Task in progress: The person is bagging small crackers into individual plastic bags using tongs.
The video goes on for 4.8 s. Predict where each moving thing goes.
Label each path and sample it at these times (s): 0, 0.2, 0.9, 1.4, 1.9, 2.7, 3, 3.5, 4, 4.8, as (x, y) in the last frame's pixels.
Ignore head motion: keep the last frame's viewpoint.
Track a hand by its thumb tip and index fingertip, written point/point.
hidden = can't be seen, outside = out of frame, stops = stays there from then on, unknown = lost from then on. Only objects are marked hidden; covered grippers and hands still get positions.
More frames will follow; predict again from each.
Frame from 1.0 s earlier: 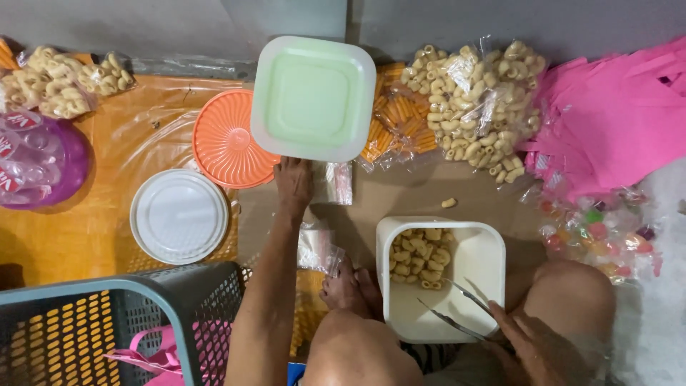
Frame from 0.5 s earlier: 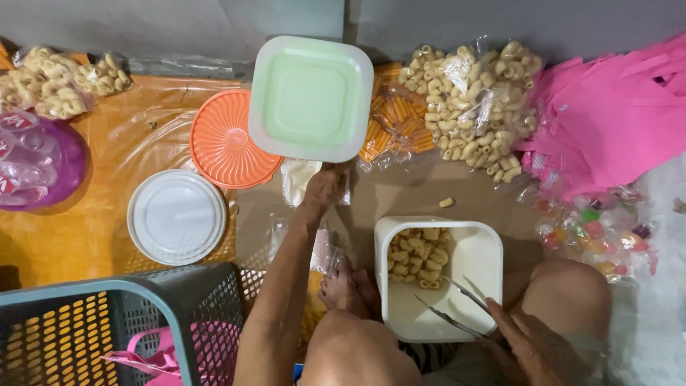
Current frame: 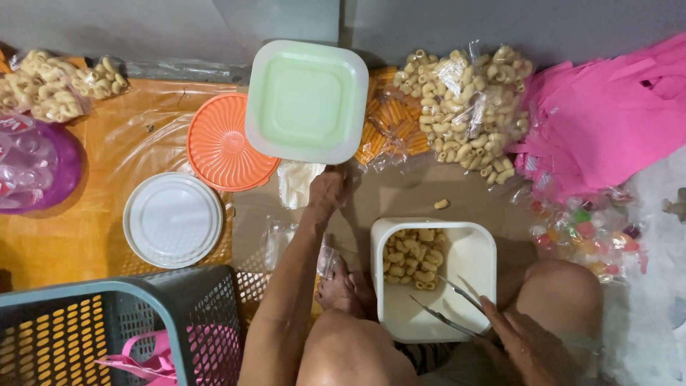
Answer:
metal tongs: (464, 312) (463, 312) (479, 299) (482, 314) (484, 339) (473, 325) (457, 311) (464, 312) (446, 313) (460, 289)
small clear plastic bag: hidden hidden (297, 225) (386, 331) (424, 328) (385, 258) (381, 259) (371, 284) (414, 273) (369, 260)
left hand: (359, 175)/(345, 166) (337, 172)/(333, 179) (292, 209)/(286, 200) (404, 330)/(380, 290) (423, 320)/(397, 296) (399, 274)/(393, 273) (403, 280)/(388, 274) (404, 277)/(401, 277) (449, 324)/(436, 286) (364, 251)/(365, 242)
right hand: (477, 343)/(483, 296) (476, 342)/(484, 297) (512, 344)/(498, 317) (519, 356)/(483, 328) (518, 366)/(487, 363) (505, 374)/(494, 334) (485, 358)/(476, 320) (491, 359)/(480, 322) (462, 350)/(462, 316) (472, 309)/(481, 291)

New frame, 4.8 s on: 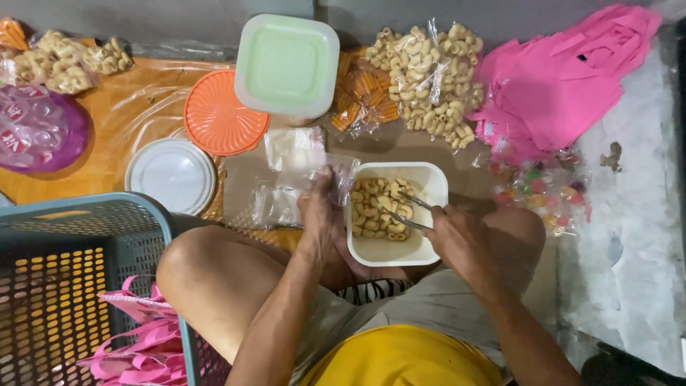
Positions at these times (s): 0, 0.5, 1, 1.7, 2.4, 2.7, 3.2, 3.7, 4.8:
metal tongs: (416, 214) (401, 210) (396, 217) (391, 210) (403, 225) (394, 212) (405, 208) (381, 206) (380, 212)
small clear plastic bag: (334, 180) (322, 180) (332, 186) (345, 175) (332, 175) (333, 176) (336, 178) (325, 169) (349, 173)
small curved cracker: hidden hidden (363, 190) (357, 179) (339, 170) (340, 171) (341, 172) (328, 161) (353, 163)
small curved cracker: hidden hidden hidden hidden hidden hidden (370, 184) (341, 180) hidden
left hand: (329, 170)/(332, 166) (329, 163)/(332, 173) (357, 165)/(354, 169) (336, 166)/(354, 176) (336, 166)/(334, 166) (336, 165)/(335, 163) (333, 167)/(334, 168) (326, 168)/(334, 164) (333, 166)/(358, 167)
right hand: (425, 229)/(433, 216) (414, 221)/(418, 222) (416, 230)/(412, 222) (410, 222)/(404, 212) (405, 237)/(408, 238) (400, 227)/(400, 229) (421, 230)/(426, 212) (397, 229)/(399, 209) (397, 230)/(394, 210)

